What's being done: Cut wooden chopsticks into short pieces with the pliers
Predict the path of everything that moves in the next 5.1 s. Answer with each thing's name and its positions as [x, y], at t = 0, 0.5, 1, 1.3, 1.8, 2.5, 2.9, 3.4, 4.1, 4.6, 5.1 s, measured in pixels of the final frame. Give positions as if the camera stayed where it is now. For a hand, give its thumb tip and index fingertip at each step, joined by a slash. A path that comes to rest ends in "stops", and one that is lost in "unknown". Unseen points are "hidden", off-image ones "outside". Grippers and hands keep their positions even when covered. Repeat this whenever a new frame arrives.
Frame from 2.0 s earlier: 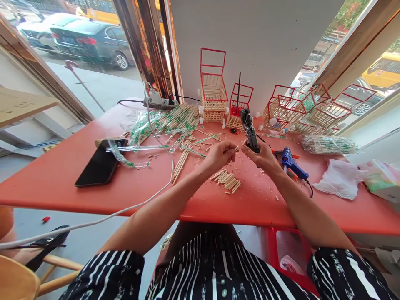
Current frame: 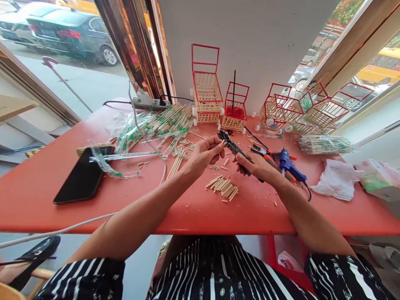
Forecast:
right hand: [236, 153]/[235, 164] [232, 157]/[244, 166] [230, 159]/[244, 162] [231, 159]/[243, 161] [229, 159]/[240, 152] [229, 161]/[242, 158] [233, 153]/[235, 164] [232, 155]/[239, 167] [233, 154]/[239, 166] stops

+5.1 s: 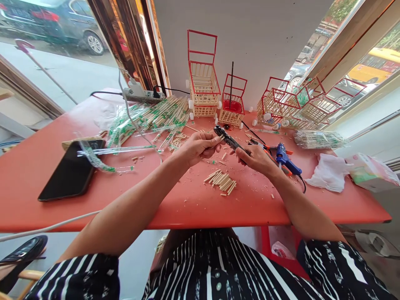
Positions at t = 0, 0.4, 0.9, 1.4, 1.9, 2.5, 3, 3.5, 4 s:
black cutting pliers: [231, 141] [232, 140] [263, 123] [232, 140] stops
short wooden chopstick pieces: [220, 139] [220, 139] [218, 133] [221, 134] [220, 137] [221, 138] [223, 140] [224, 139] [234, 155]
left hand: [225, 138]/[223, 144] [222, 138]/[223, 143] [220, 132]/[220, 140] [229, 133]/[224, 143] [222, 136]/[223, 142] [222, 140]/[222, 144] [224, 142]/[225, 146] [229, 138]/[226, 146] [242, 156]/[230, 164]
right hand: [234, 148]/[235, 161] [235, 148]/[239, 159] [266, 125]/[246, 142] [236, 146]/[231, 156] [234, 147]/[239, 158] [234, 147]/[234, 157] [237, 147]/[234, 159] [242, 142]/[235, 156] [228, 152]/[236, 156]

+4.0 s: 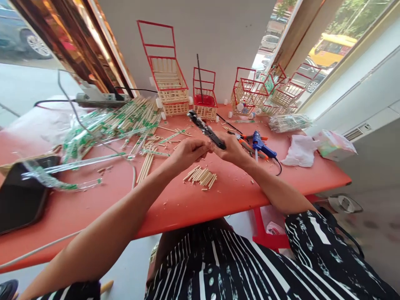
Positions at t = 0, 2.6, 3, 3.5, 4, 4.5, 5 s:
black cutting pliers: [207, 130] [241, 120] [224, 127] [228, 122] [223, 124] [227, 122] [235, 117]
wooden chopstick: hidden hidden hidden [177, 132] [183, 125] [201, 153] [204, 139]
right hand: [203, 145]/[213, 148] [236, 117]/[223, 133] [219, 127]/[215, 139] [218, 125]/[217, 135] [211, 133]/[210, 136] [211, 130]/[215, 132] [218, 125]/[223, 126]

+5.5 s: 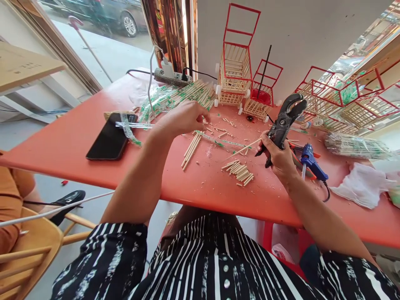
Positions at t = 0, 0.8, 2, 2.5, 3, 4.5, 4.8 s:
black cutting pliers: [281, 127] [273, 131] [282, 130] [282, 129] [280, 129] [287, 127] [292, 127]
wooden chopstick: [245, 148] [236, 158] [243, 145] [237, 129] [245, 145] [237, 144] [237, 144]
wooden chopstick: hidden hidden hidden hidden hidden [187, 98] [178, 68]
clear and green plastic chopstick wrappers: hidden hidden hidden hidden hidden [186, 99] [181, 75]
left hand: [205, 128]/[210, 125] [207, 111]/[212, 106] [247, 145]/[246, 149] [238, 132]/[236, 134] [254, 147]/[246, 149] [183, 98]/[180, 104] [166, 64]/[166, 70]
right hand: [262, 136]/[262, 137] [254, 140]/[255, 140] [261, 135]/[263, 134] [263, 135]/[262, 135] [261, 136]/[261, 136] [266, 134]/[266, 128] [272, 131]/[270, 128]

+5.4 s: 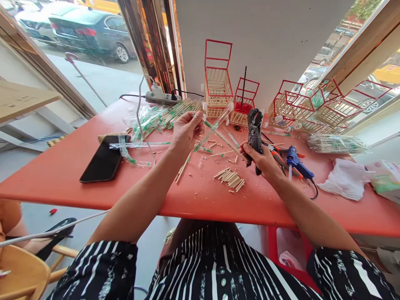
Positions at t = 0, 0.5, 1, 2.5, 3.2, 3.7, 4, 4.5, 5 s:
black cutting pliers: [254, 136] [250, 139] [264, 131] [303, 127] [263, 134] [267, 133] stops
wooden chopstick: [220, 136] [222, 135] [233, 134] [253, 132] [239, 148] [230, 146] [230, 146] [234, 149] [233, 150]
wooden chopstick: [214, 127] [218, 135] [238, 143] [260, 135] [243, 149] [237, 153] [234, 156] [228, 160] [230, 157]
clear and green plastic chopstick wrappers: [211, 129] [214, 138] [222, 152] [167, 145] stops
left hand: [204, 107]/[198, 119] [221, 120]/[214, 128] [240, 133]/[229, 144] [174, 54]/[186, 50] [231, 154]/[231, 159] [224, 149]/[224, 154] [224, 149]/[223, 153] [229, 154]/[225, 157] [232, 155]/[231, 158]
right hand: [243, 143]/[242, 150] [235, 149]/[240, 159] [250, 138]/[248, 143] [288, 117]/[285, 133] [247, 139]/[249, 143] [251, 138]/[252, 138] [250, 137]/[251, 138] [248, 138]/[249, 139] [248, 140]/[252, 141]

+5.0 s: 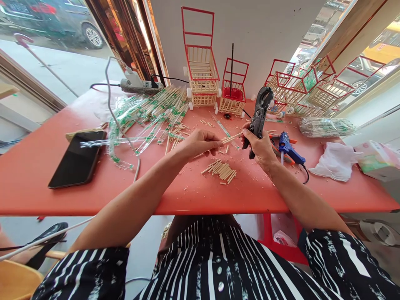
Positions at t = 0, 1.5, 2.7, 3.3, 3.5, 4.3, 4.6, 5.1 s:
black cutting pliers: [258, 119] [240, 130] [252, 125] [243, 127] [243, 128] [251, 121] [255, 120] [259, 120]
wooden chopstick: [224, 140] [209, 115] [216, 121] [208, 121] [207, 121] [220, 128] [231, 136] [231, 137]
wooden chopstick: [216, 148] [206, 150] [206, 150] [206, 150] [206, 150] [206, 150] hidden hidden
left hand: [223, 145]/[222, 149] [207, 122]/[204, 119] [215, 122]/[215, 123] [206, 118]/[210, 119] [205, 117]/[209, 117] [226, 132]/[224, 135] [233, 143]/[232, 148] [232, 143]/[227, 148]
right hand: [239, 127]/[244, 129] [233, 133]/[233, 144] [234, 133]/[239, 134] [227, 142]/[229, 143] [228, 142]/[228, 143] [235, 133]/[236, 130] [236, 131]/[240, 128] [238, 128]/[242, 129]

